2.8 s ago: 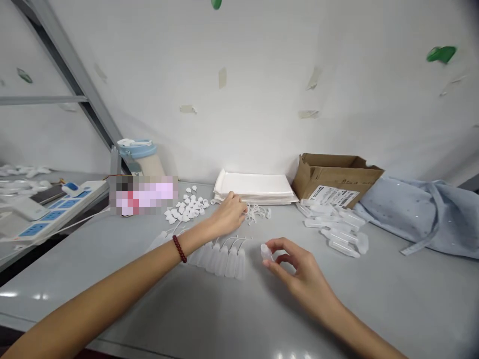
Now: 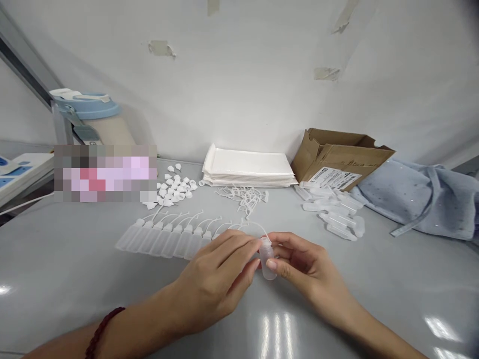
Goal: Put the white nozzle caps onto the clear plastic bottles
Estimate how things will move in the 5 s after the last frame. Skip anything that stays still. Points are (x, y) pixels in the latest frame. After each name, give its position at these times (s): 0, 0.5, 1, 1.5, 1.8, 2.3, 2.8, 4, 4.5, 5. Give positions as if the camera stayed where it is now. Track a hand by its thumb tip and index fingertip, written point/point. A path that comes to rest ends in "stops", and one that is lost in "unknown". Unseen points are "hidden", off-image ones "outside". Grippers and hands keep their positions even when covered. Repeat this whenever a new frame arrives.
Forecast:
clear plastic bottle: (267, 261) (268, 257) (266, 260) (267, 260) (267, 255) (258, 254) (246, 260) (249, 258) stops
white nozzle cap: (266, 241) (265, 239) (262, 236) (260, 235) (265, 234) (258, 234) (250, 233) (247, 238) stops
left hand: (250, 261)/(270, 249) (256, 267)/(268, 247) (268, 280)/(273, 245) (262, 267)/(270, 245) (264, 265)/(266, 238) (262, 266)/(262, 245) (248, 269)/(254, 250) (247, 263)/(256, 249) (245, 263)/(255, 249) (239, 243)/(250, 239)
right hand: (267, 259)/(260, 245) (264, 258)/(264, 243) (255, 267)/(262, 251) (260, 265)/(259, 249) (270, 255)/(266, 233) (258, 254)/(257, 241) (282, 226)/(286, 203) (330, 211)/(325, 203) (344, 229)/(343, 224) (331, 229)/(326, 223)

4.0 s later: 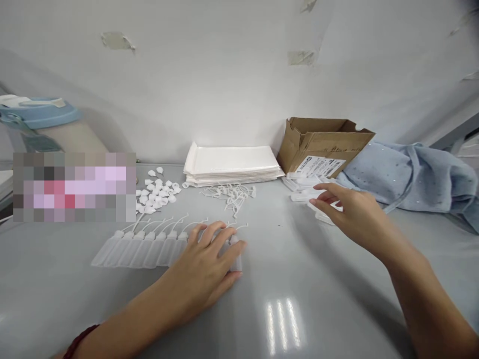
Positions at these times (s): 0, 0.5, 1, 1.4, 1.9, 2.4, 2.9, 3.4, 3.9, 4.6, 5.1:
clear plastic bottle: hidden (325, 214) (320, 217) (306, 211) (274, 223) (272, 219) (258, 237) (256, 243) (251, 249) (257, 255) (255, 260)
white nozzle cap: hidden hidden hidden hidden (233, 195) (212, 176) (219, 194) (238, 217) (246, 231) (256, 236) (256, 233)
left hand: (235, 263)/(244, 248) (233, 264)/(243, 248) (223, 244)/(236, 239) (225, 221)/(236, 218) (225, 197)/(233, 195) (210, 174)/(212, 175) (218, 195)/(222, 194) (235, 216)/(237, 215) (242, 238)/(243, 231) (242, 262)/(265, 248) (256, 270)/(265, 238)
right hand: (315, 200)/(311, 193) (332, 217)/(331, 212) (319, 218)/(314, 212) (301, 213)/(300, 206) (286, 223)/(287, 233) (283, 220)/(274, 213) (263, 239)/(253, 216) (259, 247)/(253, 212) (252, 252)/(244, 235) (257, 249)/(250, 241) (262, 246)/(246, 240)

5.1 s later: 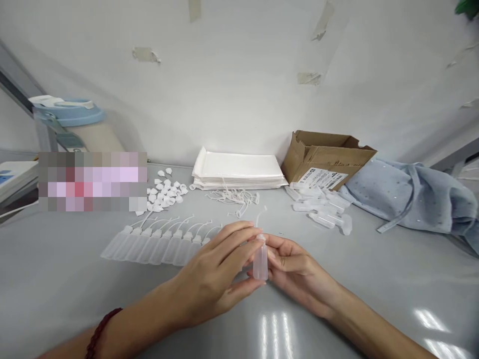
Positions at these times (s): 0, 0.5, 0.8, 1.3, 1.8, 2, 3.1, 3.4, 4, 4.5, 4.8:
clear plastic bottle: (260, 261) (255, 261) (256, 258) (255, 261) (246, 261) stops
white nozzle cap: (260, 237) (259, 238) (259, 239) (255, 241) hidden hidden (246, 240) (246, 240) (246, 240) hidden hidden
clear plastic bottle: hidden hidden hidden hidden hidden hidden (322, 216) (319, 220) (289, 232) (263, 257) (262, 256)
white nozzle cap: hidden hidden hidden hidden hidden hidden hidden (231, 201) (231, 206) (256, 242) (257, 239)
left hand: (257, 273)/(269, 242) (252, 267)/(263, 247) (256, 271)/(262, 247) (260, 273)/(258, 248) (251, 269)/(253, 247) (251, 268)/(254, 248) (249, 229)/(247, 221) (226, 216)/(235, 212) (227, 215)/(230, 213) (244, 248)/(258, 250) (247, 249)/(260, 250)
right hand: (265, 250)/(251, 243) (257, 256)/(251, 241) (259, 255)/(248, 243) (256, 248)/(247, 240) (281, 220)/(277, 216) (283, 217)/(279, 214) (333, 219)/(317, 213) (326, 226)/(313, 218) (288, 236)/(279, 227) (263, 265)/(257, 245) (264, 263)/(255, 238)

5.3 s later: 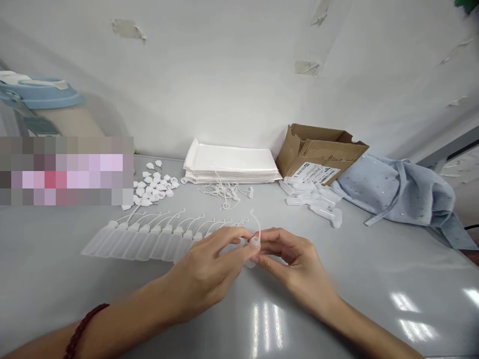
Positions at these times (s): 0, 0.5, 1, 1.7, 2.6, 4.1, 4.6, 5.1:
white nozzle cap: (255, 240) (260, 236) (265, 234) (259, 230) (249, 226) (248, 236) stops
clear plastic bottle: hidden hidden hidden hidden hidden (297, 201) (287, 208) (277, 223)
white nozzle cap: hidden hidden hidden hidden hidden hidden (216, 193) (238, 219)
left hand: (232, 252)/(257, 250) (254, 273)/(265, 250) (249, 266)/(268, 246) (257, 262)/(268, 239) (253, 262)/(257, 241) (228, 224)/(230, 213) (213, 196)/(219, 192) (233, 224)/(237, 219)
right hand: (252, 256)/(252, 246) (252, 251)/(263, 242) (262, 253)/(257, 236) (255, 247)/(250, 234) (254, 246)/(249, 246) (309, 208)/(294, 198) (285, 214)/(279, 204) (271, 227)/(272, 208)

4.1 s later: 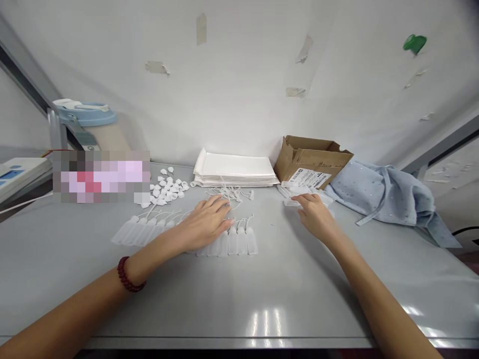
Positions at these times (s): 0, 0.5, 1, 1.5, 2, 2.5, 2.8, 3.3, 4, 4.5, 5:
clear plastic bottle: (293, 202) (283, 208) (273, 215) (258, 235) (257, 237) (262, 237) (261, 237) (260, 240) (266, 236) (273, 243) (269, 236)
white nozzle cap: hidden (222, 192) (241, 212) (247, 221) (253, 225) (258, 225) (257, 226) (255, 227) (262, 223) (267, 224) (267, 221)
left hand: (232, 220)/(233, 212) (220, 193)/(225, 191) (237, 215)/(240, 211) (242, 223)/(247, 224) (245, 235)/(256, 229) (246, 239)/(262, 235) (246, 238)/(259, 233) (247, 240)/(257, 233) (241, 232)/(250, 227) (275, 259)/(275, 224) (270, 245)/(270, 227)
right hand: (304, 209)/(291, 200) (282, 212)/(277, 205) (268, 219)/(269, 204) (256, 235)/(269, 240) (256, 234)/(252, 223) (257, 228)/(257, 228) (253, 233)/(256, 231) (256, 235)/(256, 233) (259, 225)/(262, 228) (266, 227)/(269, 231) (273, 220)/(270, 232)

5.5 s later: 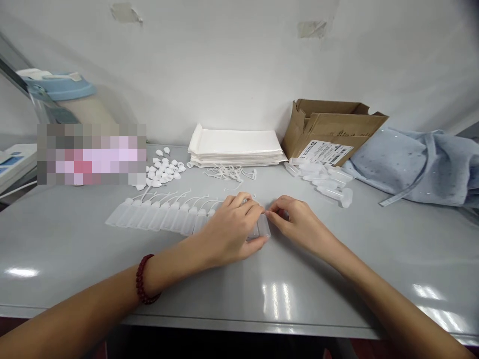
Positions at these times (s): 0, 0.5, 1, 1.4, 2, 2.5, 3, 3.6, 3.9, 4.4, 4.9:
clear plastic bottle: hidden hidden hidden hidden (304, 168) (299, 174) (246, 217) (240, 226) (240, 230) (248, 219) (252, 226)
white nozzle cap: hidden hidden hidden hidden (234, 167) (204, 181) (228, 208) (234, 214) (236, 219) (245, 204) (253, 207)
left hand: (265, 236)/(264, 217) (266, 240)/(264, 218) (270, 234)/(263, 209) (235, 179)/(239, 180) (229, 165)/(233, 170) (205, 178)/(205, 180) (227, 205)/(229, 208) (232, 217)/(238, 218) (237, 222)/(242, 224) (235, 228)/(246, 209) (243, 236)/(253, 212)
right hand: (270, 212)/(270, 222) (270, 210)/(265, 217) (288, 193)/(283, 198) (328, 176)/(320, 178) (311, 175)/(304, 164) (294, 178)/(294, 169) (250, 225)/(244, 205) (243, 239)/(236, 209) (241, 241)/(232, 213) (247, 228)/(245, 212) (244, 227)/(257, 215)

